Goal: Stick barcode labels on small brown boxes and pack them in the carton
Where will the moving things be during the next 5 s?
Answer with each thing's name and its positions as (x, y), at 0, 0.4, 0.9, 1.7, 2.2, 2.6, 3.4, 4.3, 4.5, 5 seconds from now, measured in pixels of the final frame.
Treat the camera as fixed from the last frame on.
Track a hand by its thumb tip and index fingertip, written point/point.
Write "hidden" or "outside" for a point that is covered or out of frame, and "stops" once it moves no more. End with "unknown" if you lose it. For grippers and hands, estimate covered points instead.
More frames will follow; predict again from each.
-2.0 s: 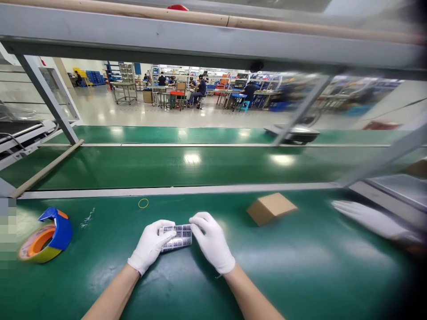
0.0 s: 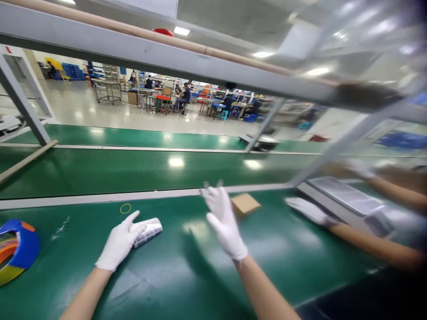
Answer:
curled barcode label sheet: (147, 231) (141, 221) (142, 219) stops
small brown box: (244, 206) (239, 211) (180, 314) (168, 302) (168, 302) (168, 302) (194, 280) (167, 242) (166, 240) (170, 245)
small brown box: hidden hidden hidden hidden hidden hidden hidden (258, 214) (243, 216) (181, 279)
white barcode label: hidden hidden hidden (188, 314) (184, 313) (187, 308) hidden (166, 234) (169, 233) (175, 243)
left hand: (142, 223)/(139, 213) (138, 219)/(135, 212) (136, 220)/(134, 211) (136, 221)/(134, 209) (136, 221)/(134, 209) (136, 220)/(134, 210) (176, 291)/(197, 285) (148, 233)/(156, 222) (152, 232)/(158, 223) (160, 242)/(168, 236)
right hand: (211, 209)/(220, 185) (246, 194)/(258, 178) (194, 276)/(205, 239) (192, 295)/(177, 253) (188, 298)/(167, 252) (210, 246)/(213, 227) (226, 236)/(216, 226) (263, 202)/(265, 188) (244, 206)/(250, 192) (190, 264)/(198, 234)

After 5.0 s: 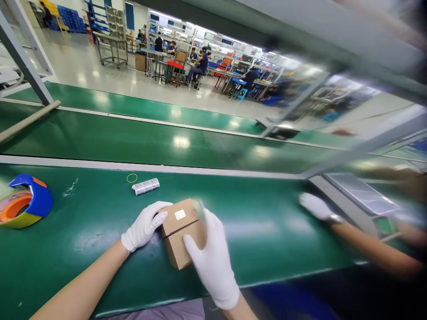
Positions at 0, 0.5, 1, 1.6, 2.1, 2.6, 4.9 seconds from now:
small brown box: (179, 217) (177, 213) (179, 211) (180, 214) (189, 220) (183, 229) hidden
small brown box: (185, 245) (187, 244) (187, 244) (187, 244) (192, 247) (157, 239) hidden
white barcode label: hidden (194, 242) (192, 244) (193, 243) (184, 243) hidden hidden
left hand: (166, 212)/(173, 207) (162, 209)/(172, 205) (163, 209)/(173, 204) (161, 208)/(169, 201) (182, 259)/(193, 257) (185, 253)/(172, 206) outside
right hand: (193, 233)/(204, 209) (199, 232)/(193, 220) (201, 235)/(190, 220) (212, 221)/(212, 199) (186, 205)/(181, 185) (182, 218)/(182, 188) (179, 189)/(174, 188)

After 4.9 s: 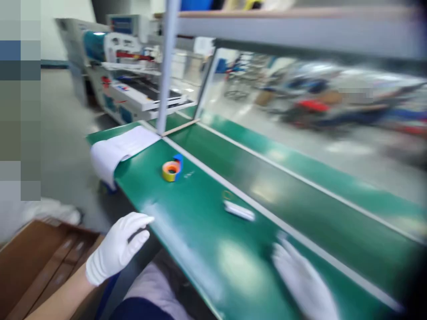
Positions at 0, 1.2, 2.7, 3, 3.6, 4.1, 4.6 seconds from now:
curled barcode label sheet: (239, 211) (257, 253) (259, 249) stops
left hand: (146, 232)/(153, 220) (269, 255)/(268, 246) (273, 245)/(265, 244) (273, 247)/(266, 246) (274, 248)/(266, 245) (279, 250)/(268, 246) (279, 248)/(268, 244)
right hand: (291, 246)/(277, 239) (282, 260)/(285, 244) (298, 264)/(304, 251) (295, 264)/(299, 249) (298, 264)/(299, 249) (296, 262)/(297, 248) (301, 263)/(301, 249)

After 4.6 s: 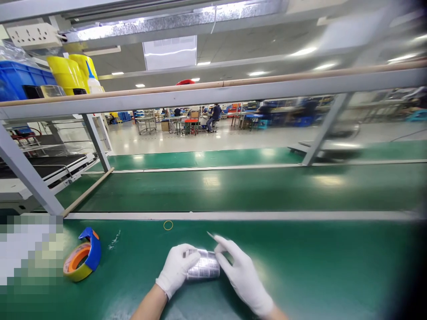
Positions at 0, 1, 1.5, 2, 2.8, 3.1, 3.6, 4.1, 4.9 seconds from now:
small brown box: hidden outside (342, 260) outside outside stops
white barcode label: hidden (223, 240) hidden hidden outside outside outside stops
white barcode label: (210, 235) (228, 227) (239, 252) (257, 291) hidden hidden (274, 276) (221, 227) (221, 230)
left hand: (203, 254)/(200, 255) (197, 258)/(198, 262) stops
right hand: (219, 252)/(213, 239) (236, 241)/(229, 232) (352, 238)/(344, 221) outside/(266, 299) outside outside (282, 315)/(279, 282) (226, 241)/(223, 231) (228, 245)/(223, 235)

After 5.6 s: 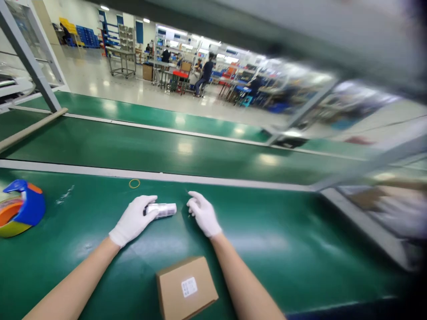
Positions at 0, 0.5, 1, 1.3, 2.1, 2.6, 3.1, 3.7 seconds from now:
small brown box: (187, 288) (175, 267) (163, 247) (156, 239) (164, 239) (166, 236) (174, 243) (150, 284)
small brown box: hidden (320, 217) (258, 239) (227, 250) (176, 277) (176, 277) (176, 277) (118, 284)
white barcode label: (189, 286) (176, 255) (166, 228) (167, 227) (171, 235) (171, 234) (170, 237) (149, 252)
white barcode label: hidden hidden hidden hidden (184, 270) (179, 271) (181, 272) (116, 280)

